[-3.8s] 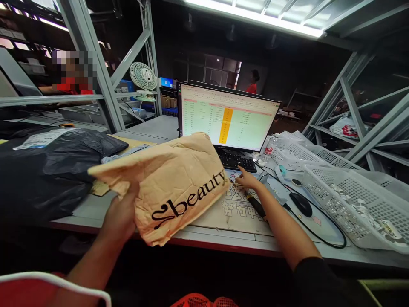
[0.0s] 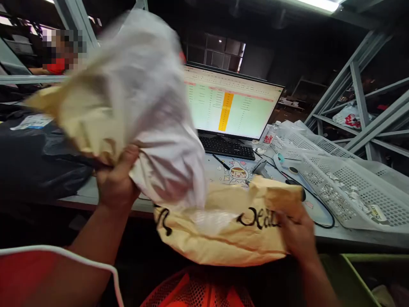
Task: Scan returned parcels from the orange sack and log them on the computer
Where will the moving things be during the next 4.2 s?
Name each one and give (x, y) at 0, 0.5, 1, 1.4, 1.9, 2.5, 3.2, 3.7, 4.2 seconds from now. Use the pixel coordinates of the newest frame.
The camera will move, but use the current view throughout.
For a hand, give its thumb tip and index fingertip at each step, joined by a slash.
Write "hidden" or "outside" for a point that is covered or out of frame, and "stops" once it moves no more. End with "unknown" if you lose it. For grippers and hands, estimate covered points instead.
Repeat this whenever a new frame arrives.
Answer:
white and pale yellow pouch: (137, 111) (192, 188) (193, 190) (190, 191) (202, 194) (211, 194) (198, 194) (188, 197) (184, 197)
grey barcode scanner: (263, 171) (263, 171) (263, 171) (263, 171) (265, 172) (259, 172) (254, 169) (264, 167) (265, 173)
left hand: (147, 151)/(142, 149) (189, 174)/(185, 172) (187, 183)/(178, 172) (179, 176)/(170, 167) (188, 216)/(194, 188) (202, 216)/(204, 183) (184, 195)/(186, 183) (171, 179)/(167, 175) (169, 184)/(163, 183)

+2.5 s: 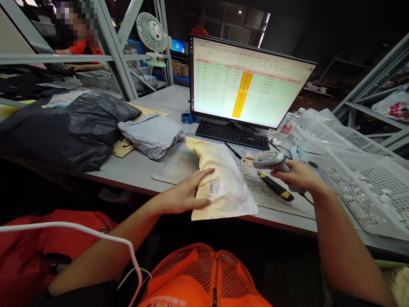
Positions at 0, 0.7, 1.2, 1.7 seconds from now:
white and pale yellow pouch: (221, 181) (208, 180) (197, 182) (194, 182)
left hand: (211, 201)/(214, 170) (193, 180)/(196, 169) (181, 163)/(178, 159) (179, 168)/(174, 167)
right hand: (269, 172)/(270, 173) (266, 168)/(266, 164) (270, 156)/(276, 151) (244, 144)/(246, 141)

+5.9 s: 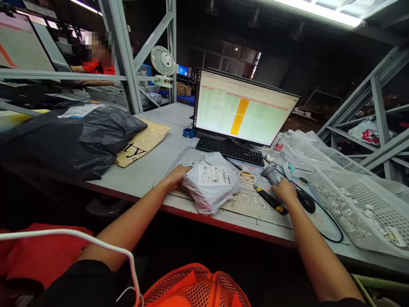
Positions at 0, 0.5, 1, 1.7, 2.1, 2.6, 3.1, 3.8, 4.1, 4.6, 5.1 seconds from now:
black and yellow utility knife: (272, 200) (272, 200) (272, 200) (272, 200) (272, 200) (272, 200) (272, 200) (271, 199) (265, 195) (185, 158) (249, 186)
grey barcode scanner: (273, 177) (266, 167) (270, 168) (277, 180) stops
light grey poly mailer: (212, 182) (211, 183) (212, 185) (211, 185) (212, 182) (210, 183) (211, 181) (201, 155) (197, 176) (186, 195) (181, 197)
left hand: (200, 169)/(200, 170) (199, 170)/(199, 172) (198, 169)/(199, 173) (199, 169)/(197, 174) (199, 168)/(197, 174) (196, 165)/(195, 171) (196, 167)/(196, 171) (182, 155)/(184, 151) (186, 181)/(196, 177) (153, 192)/(162, 189) (158, 183)/(164, 182)
right hand: (273, 185)/(278, 180) (265, 179)/(267, 178) (267, 175)/(269, 175) (248, 169)/(256, 157) (242, 166)/(247, 161) (242, 172)/(246, 158) (238, 182)/(240, 175) (260, 185)/(261, 180) (267, 198)/(265, 193) (195, 161)/(194, 154) (249, 183)/(241, 183)

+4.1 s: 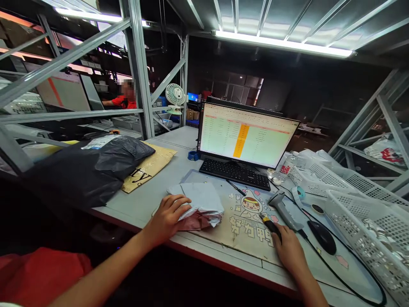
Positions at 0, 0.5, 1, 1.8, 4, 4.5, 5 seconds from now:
black and yellow utility knife: (272, 227) (182, 191) (251, 219) (271, 228) stops
light grey poly mailer: (196, 206) (185, 225) (181, 226) (207, 226) hidden hidden hidden
pale blue box marked 1880: hidden hidden hidden hidden (210, 216) (228, 200) (215, 172)
left hand: (184, 211)/(194, 207) (152, 221)/(161, 218) (158, 210)/(165, 208) (209, 208)/(214, 208) (203, 207)/(201, 195) (219, 201)/(210, 180) (207, 184)/(208, 184)
right hand: (275, 230)/(273, 223) (194, 190)/(194, 182) (253, 212)/(244, 212) (206, 190)/(202, 186) unknown

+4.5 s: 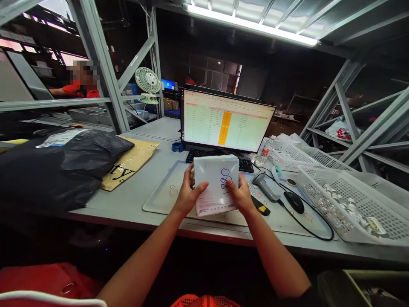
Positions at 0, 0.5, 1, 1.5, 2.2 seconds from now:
grey barcode scanner: (266, 187) (263, 185) (259, 180) (260, 179) (266, 189)
pale blue box marked 1880: (217, 184) (202, 161) (208, 163) (201, 167) (190, 181)
left hand: (208, 185)/(198, 168) (196, 172)/(196, 173) (202, 173)/(198, 173) (194, 178)/(188, 173) (183, 191)/(173, 185)
right hand: (227, 179)/(227, 171) (261, 189)/(267, 183) (260, 193)/(259, 194) (259, 187)/(260, 184) (234, 177)/(237, 166)

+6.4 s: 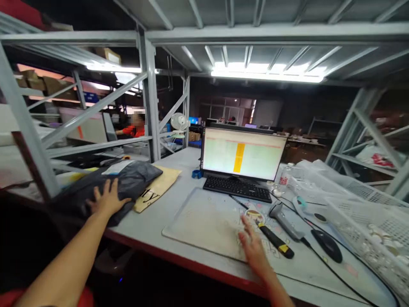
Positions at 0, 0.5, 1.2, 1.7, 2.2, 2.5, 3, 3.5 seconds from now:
large black poly mailer: (107, 189) (143, 202) (197, 222) (195, 221) (198, 230) (194, 228) (196, 227) (197, 225)
right hand: (236, 234)/(238, 221) (235, 240)/(237, 225) (245, 229)/(243, 220) (215, 202)/(210, 195) (225, 198)/(224, 193) (199, 206)/(198, 194) (216, 194)/(217, 187) (290, 227)/(296, 219)

